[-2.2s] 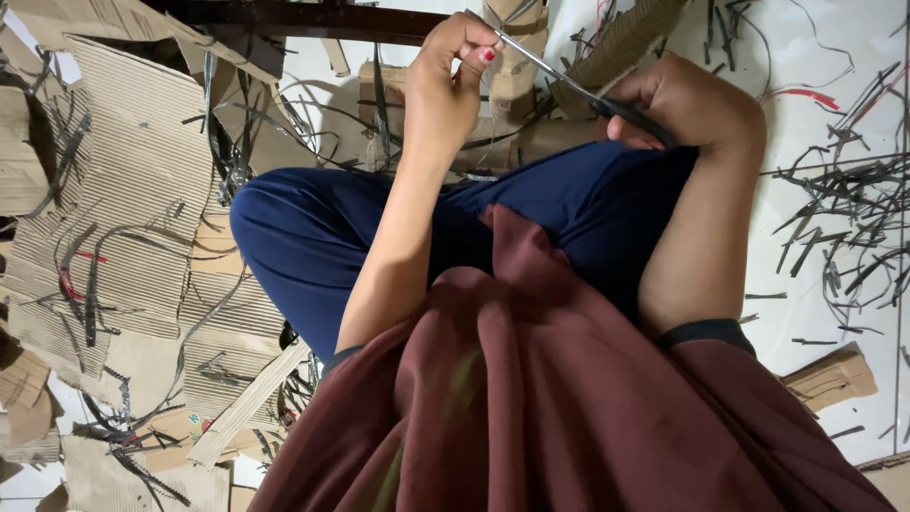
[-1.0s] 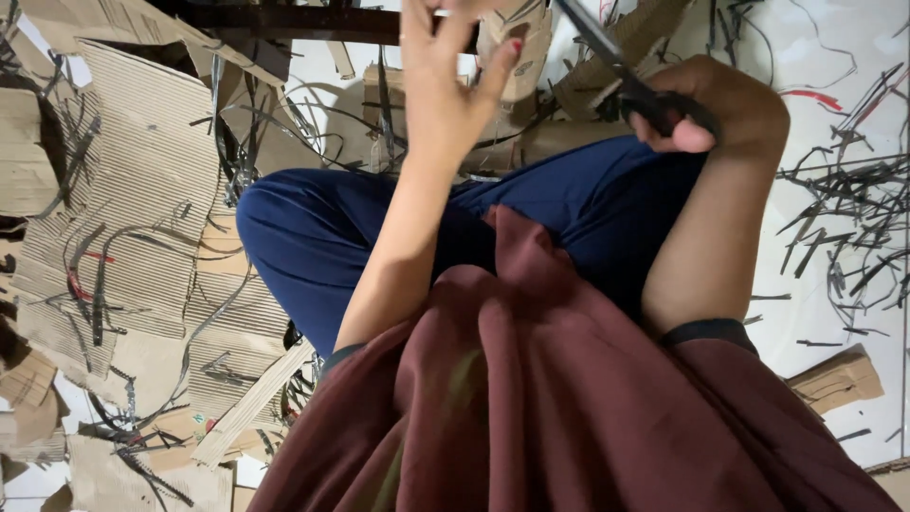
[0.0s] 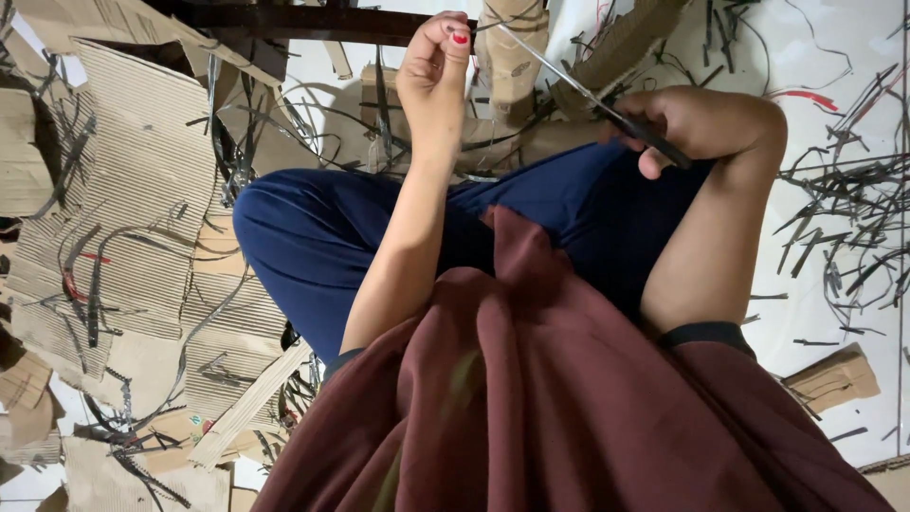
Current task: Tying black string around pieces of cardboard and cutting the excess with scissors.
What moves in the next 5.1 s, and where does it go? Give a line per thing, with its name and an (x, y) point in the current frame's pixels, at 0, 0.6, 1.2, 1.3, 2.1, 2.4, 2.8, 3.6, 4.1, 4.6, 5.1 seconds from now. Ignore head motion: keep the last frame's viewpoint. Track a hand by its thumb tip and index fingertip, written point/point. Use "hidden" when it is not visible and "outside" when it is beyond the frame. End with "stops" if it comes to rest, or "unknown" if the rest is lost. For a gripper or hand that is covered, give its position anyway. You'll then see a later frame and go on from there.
black-handled scissors: (600, 105) (563, 89) (560, 86) (558, 88) (547, 120) (455, 149) (446, 162) hidden hidden hidden hidden
thin black string: hidden hidden hidden hidden hidden hidden hidden (477, 116) (505, 126) (471, 110) (466, 121)
left hand: (464, 36)/(470, 30) (463, 36)/(473, 29) (477, 41)/(493, 43) (480, 40)/(493, 41) (444, 76)/(452, 60) (407, 122)/(423, 114) (427, 133)/(438, 127) (468, 138)/(468, 118) (471, 114)/(480, 118) (451, 111)/(461, 110) (454, 118)/(463, 127)
right hand: (640, 182)/(613, 143) (604, 150)/(580, 134) (593, 141)/(593, 141) (596, 152)/(581, 137) (571, 143)/(568, 156) (482, 163)/(512, 153) (484, 149)/(484, 145) (502, 106)/(499, 104) (500, 62)/(495, 66) (468, 126)/(481, 119) (467, 144)/(473, 138)

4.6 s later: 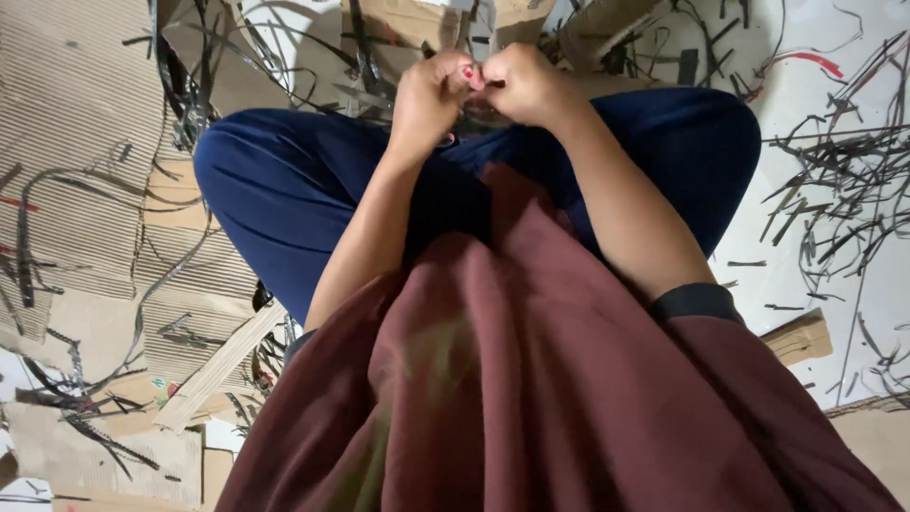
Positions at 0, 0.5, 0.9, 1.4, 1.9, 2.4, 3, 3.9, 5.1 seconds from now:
thin black string: (483, 82) (476, 94) (544, 12) outside outside outside outside (598, 2) (509, 44)
left hand: (463, 82)/(475, 82) (466, 90)/(476, 101) outside/(511, 1) (483, 4)/(503, 2) (488, 34)/(503, 21) (483, 43)/(494, 24) (474, 42)/(485, 21) (460, 41)/(464, 20) (456, 47)/(463, 38)
right hand: (477, 100)/(491, 92) (471, 119)/(479, 113) (595, 34)/(588, 33) outside outside outside outside outside (562, 7)/(569, 3)

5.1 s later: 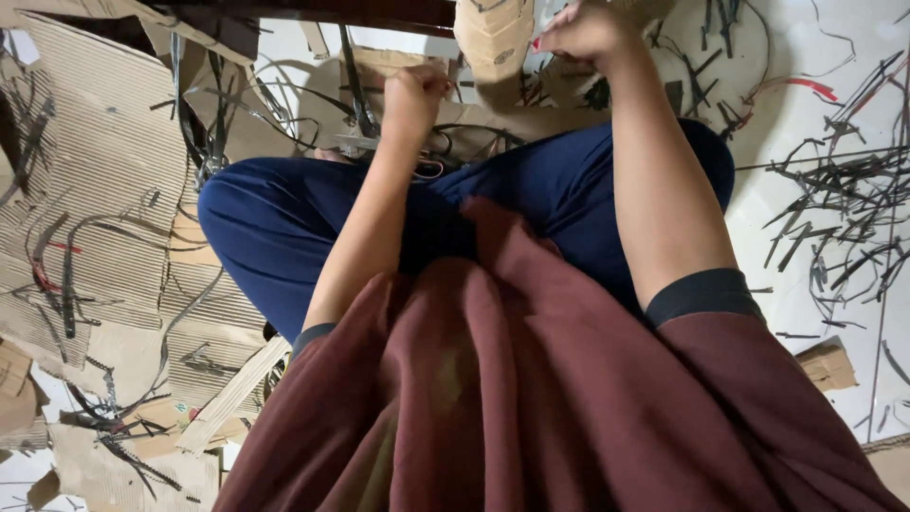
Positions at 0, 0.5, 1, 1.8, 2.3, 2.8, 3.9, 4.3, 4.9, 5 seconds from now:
thin black string: (491, 81) (506, 77) (498, 69) (485, 59) (472, 72) (482, 56) (490, 76) (479, 69) stops
left hand: (440, 87)/(446, 79) (482, 92)/(484, 96) (489, 69)/(494, 67) (483, 70)/(463, 59) (476, 79)/(464, 62) (484, 79)/(462, 37) (464, 95)/(478, 91) (469, 77)/(479, 70) (473, 72)/(486, 63) (473, 70)/(485, 66)
right hand: (537, 45)/(544, 40) (523, 69)/(524, 64) (507, 73)/(512, 78) (486, 58)/(490, 68) (478, 70)/(477, 72) (488, 60)/(487, 66) (510, 64)/(508, 69) (495, 72)/(490, 76) (489, 80)/(479, 79) (489, 81)/(477, 81)

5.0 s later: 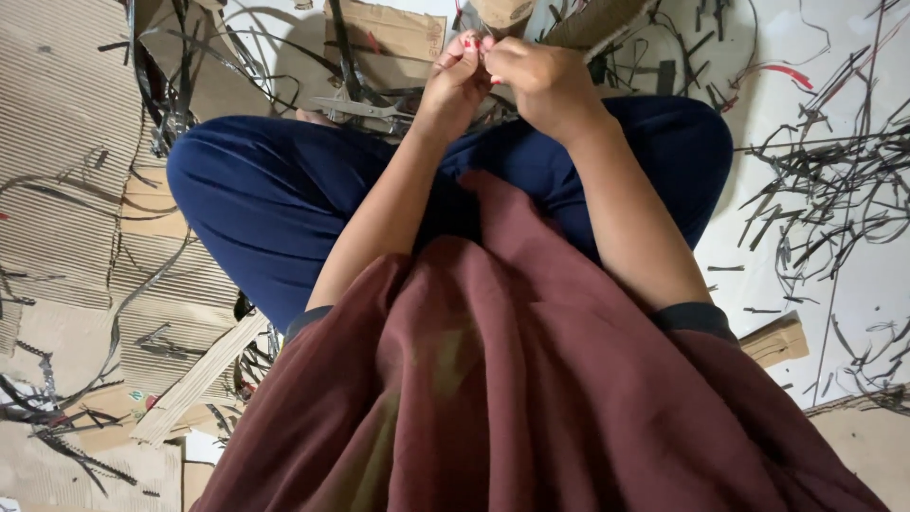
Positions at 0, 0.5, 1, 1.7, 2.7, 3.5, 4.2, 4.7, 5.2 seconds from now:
thin black string: (481, 44) (504, 25) (517, 34) (515, 41) (506, 22) (507, 42) (505, 31) hidden hidden
left hand: (473, 45)/(487, 42) (467, 26)/(476, 24) (503, 42)/(510, 34) (505, 46)/(507, 38) (494, 31)/(492, 18) (503, 52)/(510, 49) (459, 34)/(461, 35) (495, 59)/(493, 52) unknown
right hand: (499, 62)/(486, 61) (535, 23)/(528, 12) (530, 43)/(529, 45) (513, 48)/(512, 34) (507, 36)/(504, 31) (517, 41)/(512, 38) (537, 25)/(532, 22) (467, 73)/(472, 74) (426, 142)/(429, 132)

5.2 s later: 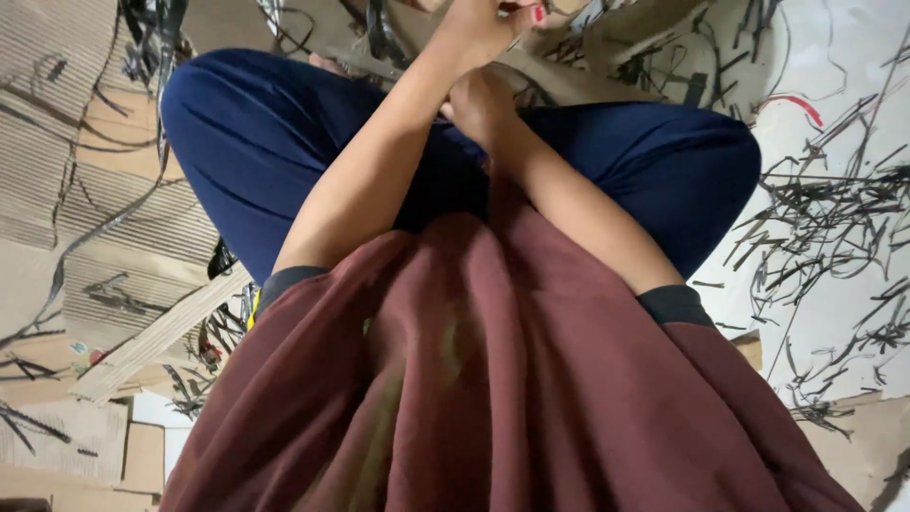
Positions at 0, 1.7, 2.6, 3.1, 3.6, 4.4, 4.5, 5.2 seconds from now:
black-handled scissors: hidden (599, 61) (551, 57) hidden hidden hidden hidden hidden
long brown cardboard strip: (640, 26) (640, 26) (640, 26) (640, 26) (640, 26) outside outside outside
long black string: hidden hidden (480, 8) (489, 7) (541, 51) hidden hidden hidden
right hand: (448, 96)/(453, 86) (621, 93)/(605, 100) (591, 81)/(603, 66) outside (565, 16)/(563, 15) (653, 45)/(688, 24) (654, 40)/(688, 18) outside/(664, 4)

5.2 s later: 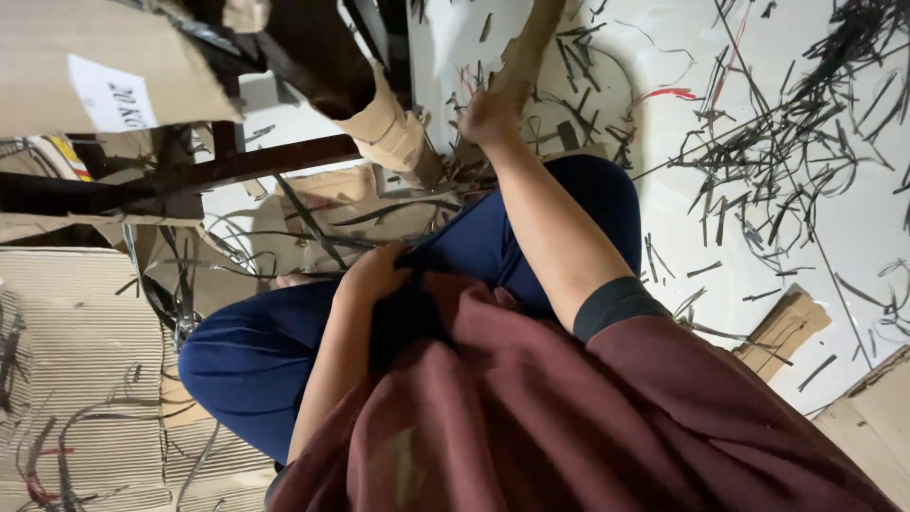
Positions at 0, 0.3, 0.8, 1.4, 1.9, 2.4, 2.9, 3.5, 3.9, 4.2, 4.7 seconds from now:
long brown cardboard strip: (529, 50) (487, 45) (407, 277) (238, 214) (257, 157) (263, 150) (264, 162) (277, 156) stops
long black string: hidden hidden hidden hidden hidden hidden hidden (311, 197) (306, 218) (314, 185) (247, 186)
left hand: (404, 278)/(405, 254) (406, 257)/(402, 220) (394, 259)/(359, 201) (240, 221)/(188, 170) (274, 149)/(218, 113) (287, 164)/(244, 115) (283, 177)/(239, 134) (340, 238)/(304, 200) (328, 261)/(322, 242) (323, 263)/(314, 241) (282, 229)/(269, 212)
right hand: (469, 113)/(481, 110) (450, 139)/(450, 131) (421, 248)/(405, 249) (320, 182)/(306, 178) (292, 136)/(251, 127) (311, 136)/(270, 125) (317, 134)/(275, 123) (312, 187)/(321, 169) (294, 197)/(266, 189) (279, 155)/(272, 145) (200, 147)/(205, 146)

